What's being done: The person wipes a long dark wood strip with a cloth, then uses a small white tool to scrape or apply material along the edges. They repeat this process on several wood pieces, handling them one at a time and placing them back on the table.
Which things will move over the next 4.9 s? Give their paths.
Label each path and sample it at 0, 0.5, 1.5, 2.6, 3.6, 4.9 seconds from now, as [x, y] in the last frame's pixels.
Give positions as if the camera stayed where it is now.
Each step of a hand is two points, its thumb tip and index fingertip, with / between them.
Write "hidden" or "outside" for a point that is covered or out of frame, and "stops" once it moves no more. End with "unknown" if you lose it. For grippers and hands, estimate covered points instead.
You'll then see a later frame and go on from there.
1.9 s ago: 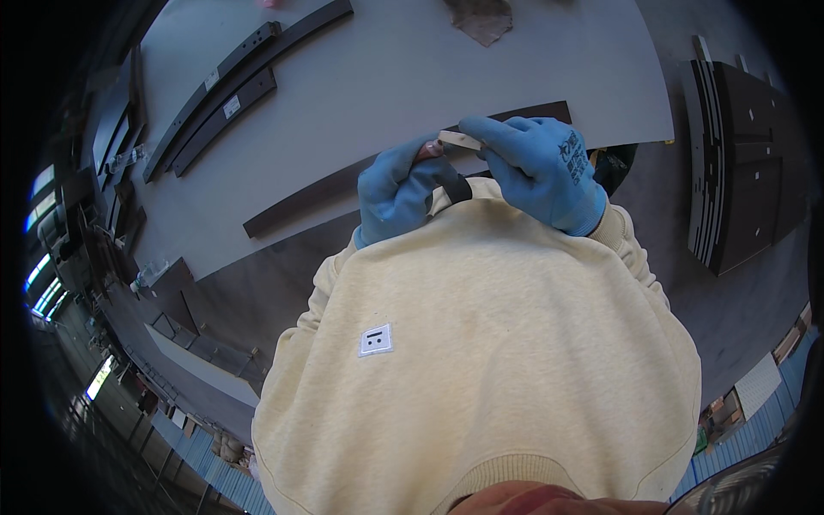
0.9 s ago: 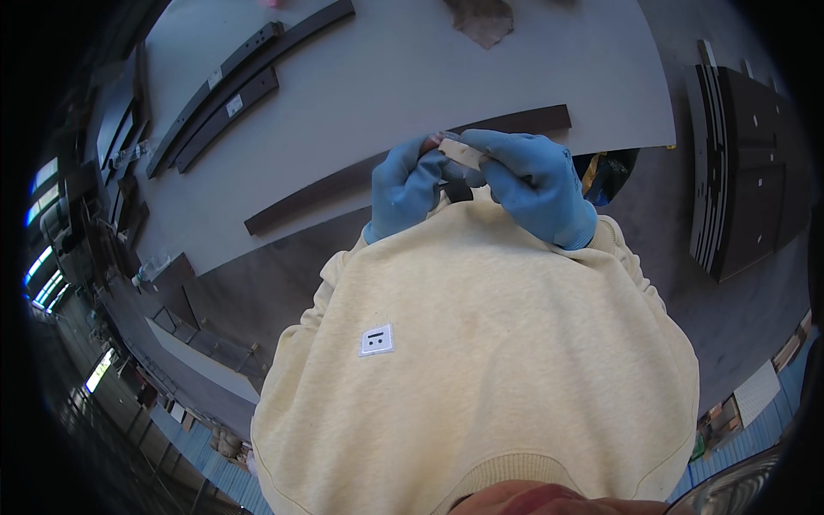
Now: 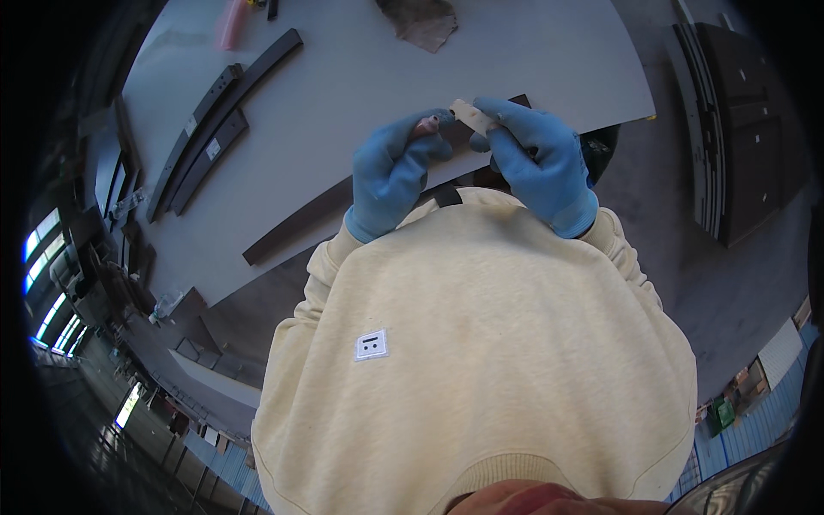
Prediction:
long dark wood strip: [380, 170] [380, 170] [380, 170] [393, 163] [316, 215] [275, 304]
small white spatula: [482, 124] [472, 128] [458, 129] [568, 95] [462, 145] [340, 317]
brown filler tube: [426, 126] [426, 129] [419, 125] [360, 54] stops
left hand: [418, 145]/[433, 119] [419, 147]/[433, 122] [409, 143]/[421, 115] [447, 156]/[434, 114] [319, 201]/[334, 172] [263, 312]/[265, 282]
right hand: [493, 130]/[477, 106] [483, 133]/[467, 110] [472, 131]/[451, 107] [566, 85]/[556, 87] [476, 111]/[443, 104] [343, 313]/[315, 321]

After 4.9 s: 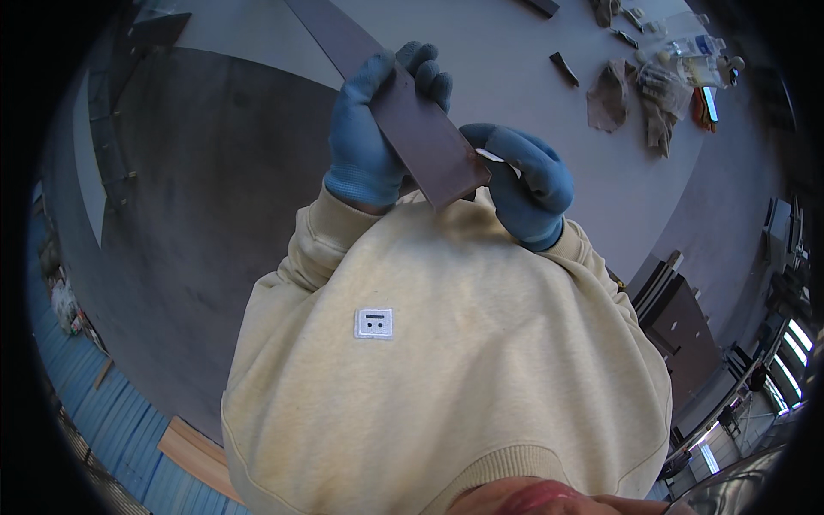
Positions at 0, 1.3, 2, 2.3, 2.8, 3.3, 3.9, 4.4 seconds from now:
long dark wood strip: [373, 75] [378, 57] [386, 40] [393, 34] [394, 33] [392, 34] [388, 33] [386, 42]
small white spatula: [502, 162] [504, 134] [541, 107] [538, 116] [528, 112] [523, 120] [534, 110] [503, 107]
left hand: [375, 61]/[413, 53] [384, 40]/[422, 33] [390, 25]/[429, 21] [404, 23]/[437, 21] [413, 24]/[432, 24] [408, 25]/[440, 25] [400, 25]/[427, 24] [394, 27]/[432, 24]
right hand: [485, 163]/[485, 136] [496, 143]/[495, 116] [569, 130]/[547, 92] [566, 134]/[549, 102] [561, 132]/[541, 99] [553, 132]/[533, 106] [575, 124]/[547, 91] [532, 103]/[515, 85]

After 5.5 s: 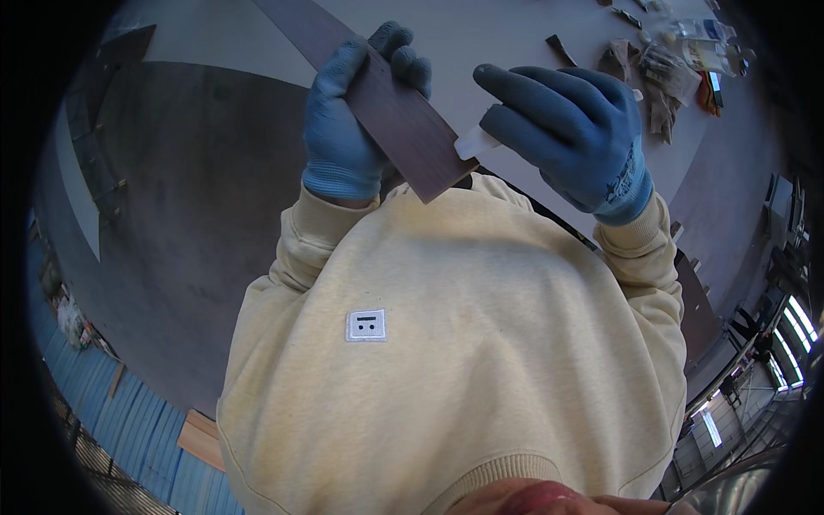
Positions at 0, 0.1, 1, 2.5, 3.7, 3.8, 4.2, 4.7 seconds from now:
long dark wood strip: [348, 61] [346, 61] [371, 47] [378, 40] [376, 48] stops
small white spatula: [482, 142] [477, 142] [527, 124] [499, 142] [486, 148] [487, 148] [481, 143] [513, 124]
left hand: [344, 49]/[388, 35] [344, 50]/[388, 35] [394, 52]/[425, 53] [417, 56]/[435, 63] [412, 62]/[430, 68] [412, 63]/[429, 68] [412, 65]/[429, 70] [407, 56]/[427, 62]
right hand: [496, 136]/[486, 114] [496, 133]/[482, 114] [542, 135]/[528, 117] [506, 144]/[498, 148] [496, 147]/[489, 153] [495, 146]/[488, 152] [490, 142]/[483, 146] [519, 135]/[510, 120]

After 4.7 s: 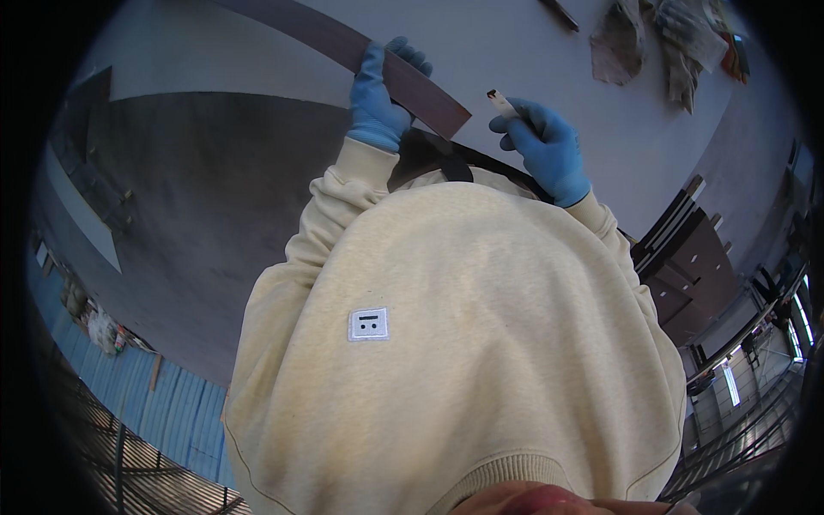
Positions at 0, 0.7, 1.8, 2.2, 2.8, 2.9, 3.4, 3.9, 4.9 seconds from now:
small white spatula: [506, 109] [490, 111] [504, 105] [497, 112] [503, 126] [515, 127] [498, 110] [520, 108] [579, 99]
left hand: [374, 46]/[401, 45] [370, 41]/[398, 42] [356, 43]/[391, 39] [376, 43]/[406, 41] [374, 43]/[405, 44] [374, 44]/[406, 44] [375, 40]/[406, 42] [375, 39]/[407, 39] [403, 55]/[411, 57]
right hand: [514, 123]/[503, 104] [499, 119]/[486, 105] [529, 115]/[508, 100] [530, 122]/[504, 107] [532, 131]/[516, 116] [549, 133]/[527, 118] [525, 110]/[506, 99] [540, 110]/[531, 99] [578, 106]/[572, 92]

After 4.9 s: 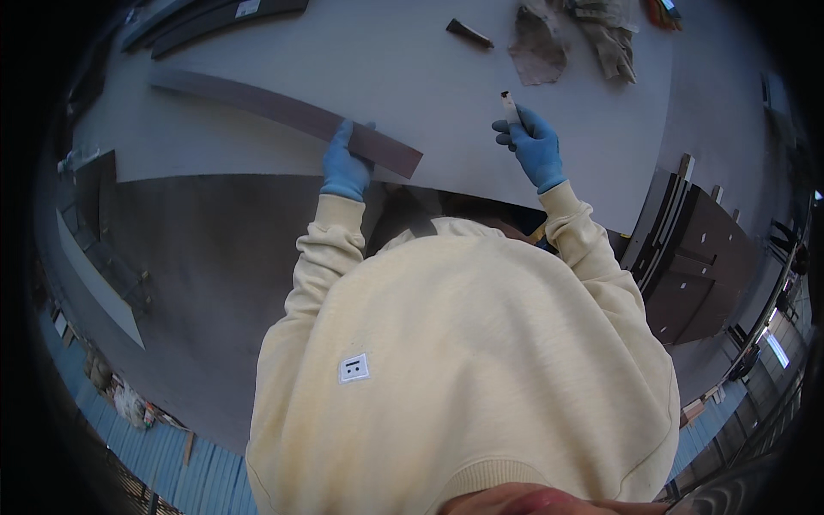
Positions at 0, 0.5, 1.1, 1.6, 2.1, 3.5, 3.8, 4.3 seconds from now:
long dark wood strip: [294, 113] [300, 95] [318, 91] stops
small white spatula: [512, 113] [555, 80] [543, 77] [539, 81] [543, 60] [514, 45] [508, 60] [480, 102]
brown tube with white nozzle: hidden outside outside outside [488, 31] [356, 94] [358, 92] [391, 133]
left hand: [346, 122]/[356, 121] [382, 127]/[376, 145] outside outside [481, 37]/[488, 18] [350, 93]/[359, 82] [355, 94]/[358, 78] [397, 132]/[398, 121]
right hand: [512, 120]/[506, 110] [555, 84]/[547, 83] [542, 83]/[542, 70] [527, 81]/[536, 72] [534, 61]/[523, 66] [500, 46]/[514, 40] [496, 64]/[500, 61] [480, 108]/[476, 112]

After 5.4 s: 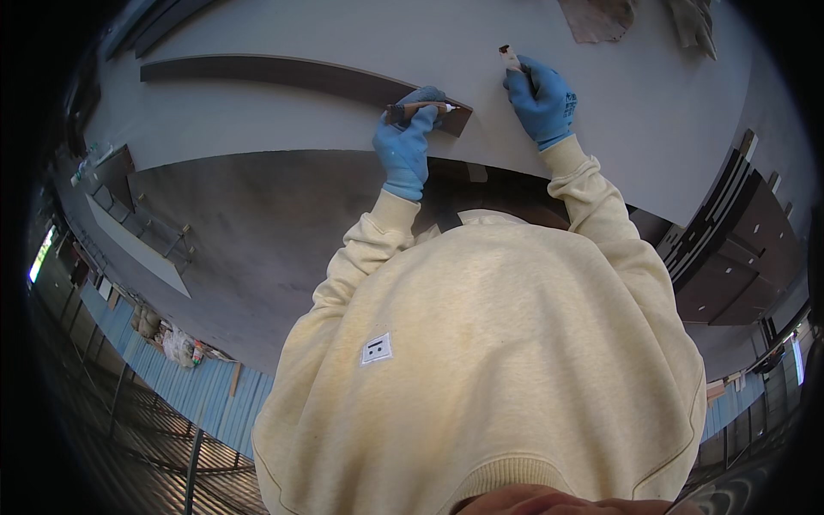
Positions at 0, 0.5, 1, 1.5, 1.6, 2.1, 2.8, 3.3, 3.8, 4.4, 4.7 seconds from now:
brown tube with white nozzle: [420, 111] [420, 110] [421, 110] [418, 110] [418, 110] [416, 111] [420, 110] [416, 111] [417, 111] [414, 112] [406, 91]
left hand: [429, 105]/[425, 92] [430, 105]/[427, 91] [432, 105]/[425, 94] [432, 105]/[425, 93] [430, 104]/[424, 93] [429, 105]/[422, 93] [431, 104]/[425, 95] [429, 106]/[421, 94] [430, 106]/[422, 94] [425, 105]/[420, 93] [411, 84]/[416, 75]

